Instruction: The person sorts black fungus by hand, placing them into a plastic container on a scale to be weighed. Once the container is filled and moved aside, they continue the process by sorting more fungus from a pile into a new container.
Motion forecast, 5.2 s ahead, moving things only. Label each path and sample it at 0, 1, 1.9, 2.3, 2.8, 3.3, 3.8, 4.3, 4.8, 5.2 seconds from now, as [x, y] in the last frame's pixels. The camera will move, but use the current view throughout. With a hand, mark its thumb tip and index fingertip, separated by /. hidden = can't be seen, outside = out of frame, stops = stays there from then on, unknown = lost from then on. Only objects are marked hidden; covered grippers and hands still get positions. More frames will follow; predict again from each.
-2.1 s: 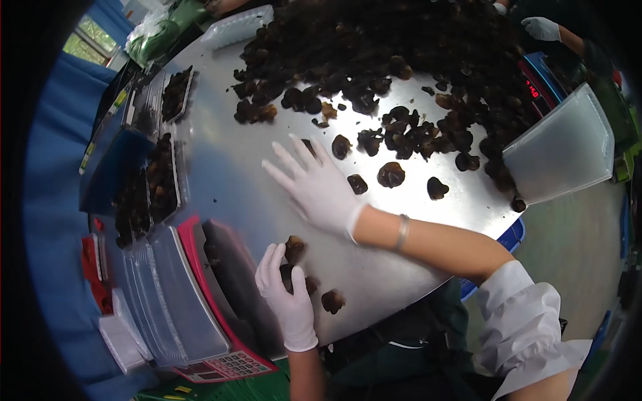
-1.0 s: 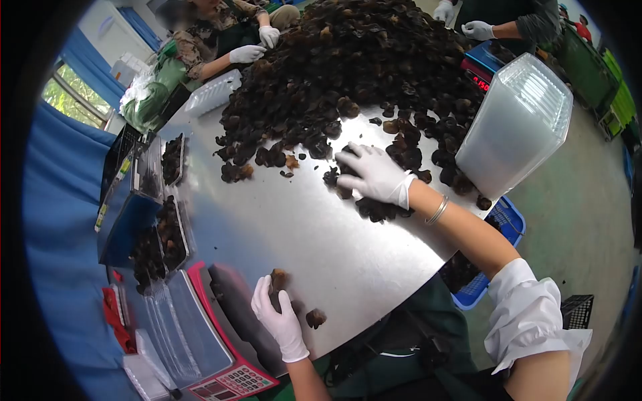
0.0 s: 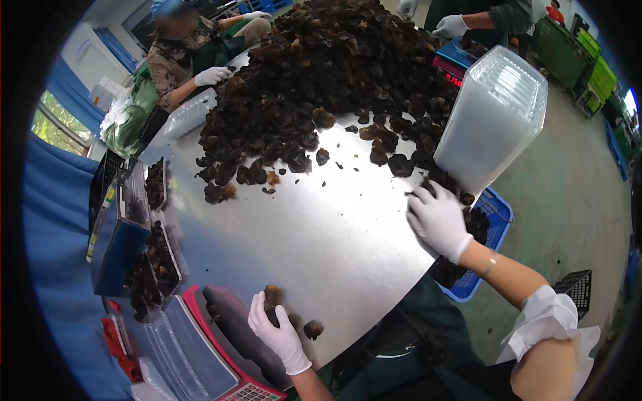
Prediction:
left hand: [279, 310]/[262, 296] [280, 309]/[262, 294] [282, 308]/[262, 294] [281, 310]/[262, 295] [287, 310]/[260, 296] [300, 305]/[272, 285] [287, 308]/[276, 295] [290, 307]/[276, 294] [295, 308]/[277, 291] [297, 309]/[282, 292]
right hand: [410, 214]/[416, 205] [359, 155]/[367, 133] [429, 236]/[416, 230] [318, 200]/[314, 165] [284, 121]/[290, 99] [317, 106]/[318, 86] [321, 211]/[313, 174] [351, 290]/[338, 279] [364, 227]/[363, 203] [304, 238]/[296, 231]

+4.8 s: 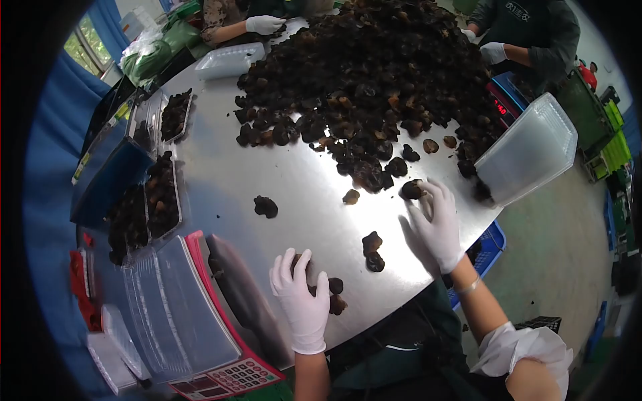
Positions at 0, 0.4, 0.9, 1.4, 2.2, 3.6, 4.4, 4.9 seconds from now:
handful of black fungus: hidden hidden hidden hidden [341, 220] [317, 233] [314, 244] [314, 244]
black fungus piece: [266, 207] [266, 207] [266, 207] [266, 207] [266, 207] [266, 207] [266, 207] [287, 211]
left hand: [321, 277]/[308, 255] [324, 278]/[312, 256] [325, 278]/[311, 256] [315, 277]/[291, 256] [314, 276]/[293, 251] [306, 273]/[279, 253] [311, 271]/[280, 251] [291, 274]/[272, 254]
right hand: [417, 206]/[423, 183] [349, 204]/[345, 194] [461, 182]/[460, 172] [355, 220]/[337, 199] [394, 211]/[384, 185] [332, 260]/[322, 226] [343, 194]/[329, 176] [282, 219]/[280, 217]

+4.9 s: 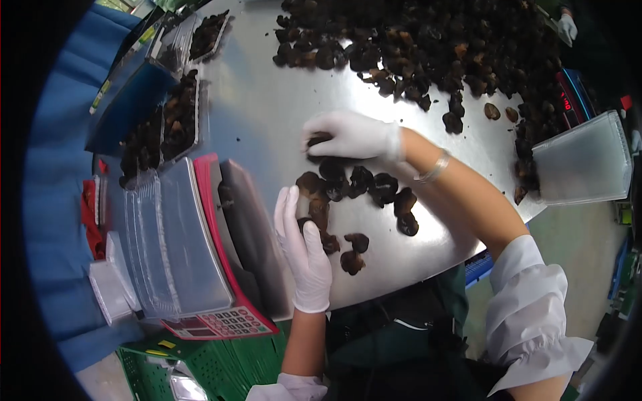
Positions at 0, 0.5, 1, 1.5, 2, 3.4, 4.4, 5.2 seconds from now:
handful of black fungus: [338, 188] [338, 188] [338, 188] [338, 188] [347, 180] [354, 176] [328, 181] [151, 266]
black fungus piece: [319, 143] [344, 173] [344, 173] [344, 173] [344, 173] hidden hidden hidden
left hand: [309, 219]/[292, 191] [347, 262]/[297, 223] [349, 272]/[348, 260] [484, 301]/[509, 276] [335, 220]/[296, 184] [334, 208]/[286, 173] [332, 205]/[322, 176] [168, 283]/[147, 266]
right hand: [311, 151]/[310, 149] [478, 187]/[481, 158] [464, 227]/[465, 204] [460, 240]/[471, 213] [404, 178]/[406, 137] [563, 199]/[574, 211] [341, 195]/[326, 168] [159, 256]/[145, 235]

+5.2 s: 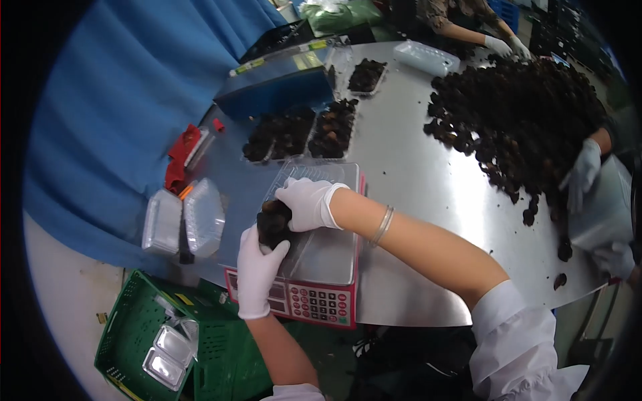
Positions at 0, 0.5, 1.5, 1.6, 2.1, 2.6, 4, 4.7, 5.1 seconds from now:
handful of black fungus: [274, 224] [305, 220] stops
dark curled fungus piece: hidden hidden hidden hidden hidden hidden [503, 253] [498, 252] [489, 268]
left hand: [285, 244]/[268, 222] [278, 273]/[245, 240] [430, 266]/[429, 259] [430, 252]/[431, 249] [458, 247]/[464, 242] [451, 242]/[458, 238] [454, 242]/[456, 219] [452, 241]/[458, 226] [454, 241]/[461, 226]
right hand: [292, 220]/[282, 198] [481, 230]/[483, 218] [439, 226]/[441, 195] [450, 258]/[458, 227] [553, 287]/[576, 274] [569, 290]/[570, 292] [519, 266]/[520, 247] [492, 268]/[506, 242] [481, 284]/[496, 255]

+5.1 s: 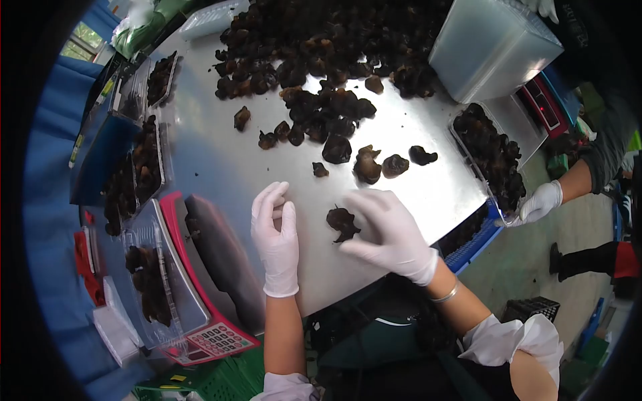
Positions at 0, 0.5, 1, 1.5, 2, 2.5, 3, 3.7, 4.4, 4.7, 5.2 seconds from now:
clear plastic tray filled with black fungus: [490, 160] [490, 160] [487, 164] [451, 186] [138, 250] [89, 249] [97, 244] [113, 242] [103, 225] stops
dark curled fungus piece: [342, 224] [491, 253] hidden hidden hidden hidden hidden hidden hidden hidden hidden
left hand: [290, 206]/[287, 186] [289, 207]/[289, 189] [369, 222]/[372, 203] [451, 226]/[426, 181] [122, 302]/[114, 260] [87, 267]/[85, 253] [96, 260]/[94, 253] [107, 255]/[110, 253] [89, 235]/[81, 224] [80, 270]/[73, 247] [283, 269]/[277, 240]
right hand: [346, 244]/[346, 199] [491, 264]/[492, 245] [525, 206]/[521, 184] [508, 244]/[500, 201] [325, 292]/[312, 230] [324, 263]/[320, 241] [346, 269]/[336, 249] [324, 277]/[316, 252] [306, 282]/[296, 260] [312, 273]/[299, 259] [325, 124]/[341, 86]

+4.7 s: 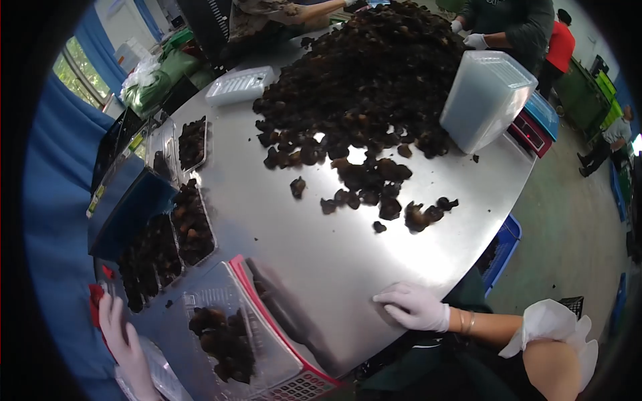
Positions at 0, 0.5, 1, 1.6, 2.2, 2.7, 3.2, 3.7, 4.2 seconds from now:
bunch of black fungus pieces: [373, 182] [375, 184] [378, 262] [386, 265] [373, 268] [373, 268] [373, 268] [365, 272] [359, 266]
left hand: [124, 327]/[115, 302] [378, 304]/[371, 282] [322, 247]/[320, 229] [363, 242]/[354, 228] [329, 245]/[318, 233] [323, 247]/[320, 233] [318, 247]/[313, 234] [316, 252]/[312, 237] [310, 252]/[308, 236]
right hand: [388, 308]/[376, 299] [379, 189]/[385, 156] [401, 288]/[389, 252] [403, 248]/[395, 210] [365, 217]/[360, 209] [360, 229]/[351, 203] [328, 208]/[319, 198] [375, 258]/[357, 253] [404, 298]/[393, 268]

